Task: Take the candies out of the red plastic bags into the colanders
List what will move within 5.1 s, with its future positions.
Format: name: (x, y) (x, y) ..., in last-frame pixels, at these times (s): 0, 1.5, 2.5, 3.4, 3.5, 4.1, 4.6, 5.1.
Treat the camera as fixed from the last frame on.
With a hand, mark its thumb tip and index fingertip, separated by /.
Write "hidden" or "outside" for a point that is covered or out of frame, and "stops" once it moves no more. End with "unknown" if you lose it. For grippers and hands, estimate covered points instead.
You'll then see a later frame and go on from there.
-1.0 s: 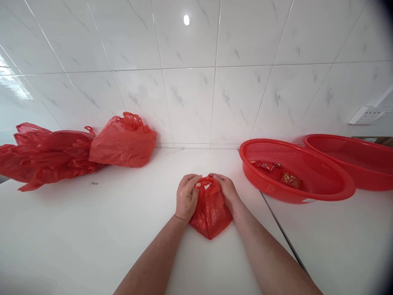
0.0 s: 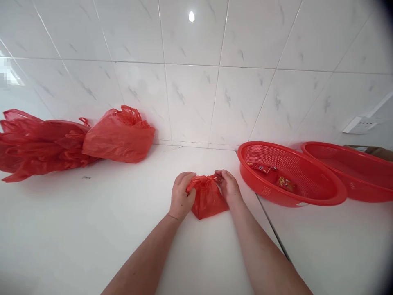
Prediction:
small knotted red plastic bag: (208, 197) (205, 206) (206, 204) (207, 204) (207, 205) (200, 195) (187, 184) (183, 180)
left hand: (190, 188)/(197, 176) (204, 186)/(207, 187) (206, 192)/(210, 197) (208, 191)/(211, 188) (209, 192)/(208, 184) (191, 186)/(193, 184) (179, 176)/(176, 177) (176, 175)/(167, 166)
right hand: (222, 170)/(219, 174) (209, 181)/(209, 187) (222, 170)/(225, 180) (221, 170)/(225, 181) (222, 170)/(224, 179) (231, 168)/(220, 169) (239, 167)/(216, 162) (235, 167)/(212, 164)

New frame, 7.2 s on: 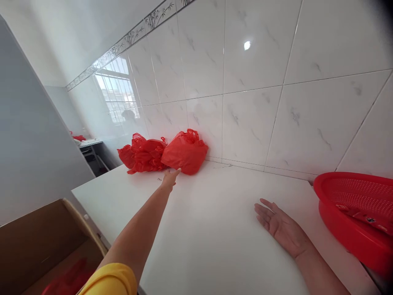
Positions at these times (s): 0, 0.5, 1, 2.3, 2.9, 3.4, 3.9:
red plastic bag stuffed with bags: (185, 153) (186, 151) (197, 160) (229, 166) (230, 167) (222, 164) (216, 166)
thin red plastic bag with handles: hidden hidden hidden hidden (248, 179) (254, 181) (258, 210)
left hand: (180, 168)/(170, 168) (186, 161)/(177, 164) (183, 167)/(183, 167) (219, 186)/(224, 177) (228, 189)/(227, 176) (216, 181)/(215, 170) (211, 181)/(207, 168)
right hand: (269, 204)/(262, 199) (271, 200)/(263, 196) (272, 199)/(264, 196) (249, 199)/(251, 183) (250, 195)/(249, 201) (282, 200)/(278, 204) (286, 253)/(282, 248)

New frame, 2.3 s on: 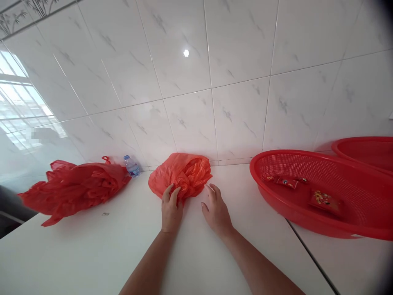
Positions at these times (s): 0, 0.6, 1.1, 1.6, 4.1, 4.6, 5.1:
red plastic bag stuffed with bags: (181, 175) (183, 174) (176, 173) (170, 178) (168, 187) stops
thin red plastic bag with handles: hidden (203, 181) (208, 181) (214, 211) (213, 225) (228, 248) (236, 249)
left hand: (177, 199)/(180, 187) (188, 197)/(184, 184) (176, 193)/(172, 180) (169, 195)/(162, 182) (205, 219)/(202, 213) (222, 254)/(223, 250) (209, 275)/(222, 245)
right hand: (205, 203)/(205, 185) (207, 197)/(208, 203) (231, 192)/(230, 196) (240, 244)/(237, 240) (246, 242)/(243, 232) (228, 264)/(216, 258) (256, 223)/(252, 233)

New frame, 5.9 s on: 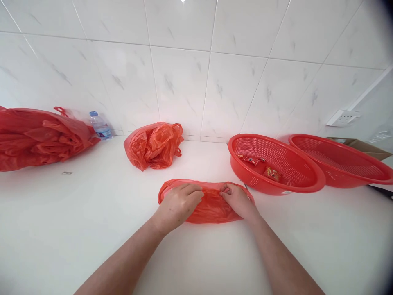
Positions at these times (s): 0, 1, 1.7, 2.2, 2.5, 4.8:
thin red plastic bag with handles: (208, 202) (208, 205) (194, 190) (196, 191) stops
red plastic colander: (275, 165) (275, 165) (272, 162) (292, 172) (315, 191) (287, 250)
red candy packet: (251, 160) (251, 160) (251, 160) (269, 159) (271, 199) hidden
yellow and red snack packet: (272, 174) (272, 174) (282, 180) (289, 185) (294, 206) hidden
left hand: (195, 198)/(203, 199) (198, 218)/(207, 206) (187, 193)/(195, 184) (189, 193)/(196, 187) (190, 194)/(196, 188) (169, 178)/(167, 170)
right hand: (221, 193)/(220, 194) (218, 192)/(216, 182) (260, 177)/(260, 169) (253, 203)/(250, 193) (264, 220)/(262, 208) unknown

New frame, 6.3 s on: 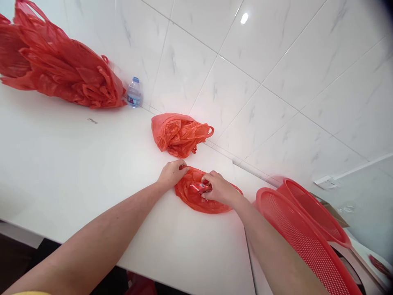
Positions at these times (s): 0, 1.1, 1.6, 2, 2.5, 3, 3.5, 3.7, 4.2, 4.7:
red candy packet: (198, 188) (190, 190) (190, 190) (190, 190) (190, 190) (190, 190) (190, 190) (188, 189) (208, 188) (210, 180)
left hand: (188, 168)/(187, 171) (185, 166)/(183, 170) (184, 167)/(183, 170) (185, 165)/(185, 167) (188, 163)/(187, 165) (188, 159)/(184, 165) (188, 160)/(185, 163) stops

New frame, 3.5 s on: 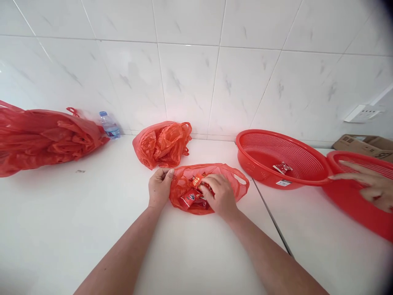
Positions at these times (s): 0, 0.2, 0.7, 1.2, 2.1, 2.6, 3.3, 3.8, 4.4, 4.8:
red candy packet: (190, 197) (187, 200) (205, 192) (200, 183) (200, 183) (200, 183) (206, 183) (204, 184) stops
yellow and red snack packet: (208, 185) (208, 185) hidden hidden (218, 181) hidden hidden hidden hidden hidden
left hand: (173, 170)/(173, 174) (174, 171)/(174, 173) (175, 169)/(174, 173) (175, 170)/(174, 172) (175, 170)/(173, 171) (177, 171)/(175, 170) (187, 181)/(190, 171) (199, 187)/(199, 175) (196, 184)/(195, 189) (194, 182)/(192, 188)
right hand: (204, 187)/(200, 182) (187, 207)/(182, 193) (199, 188)/(202, 187) (212, 180)/(209, 174) (222, 174)/(223, 172) (204, 186)/(206, 181) (216, 177)/(216, 181) (210, 185)/(208, 184) (212, 182)/(213, 187) (210, 183)/(209, 183)

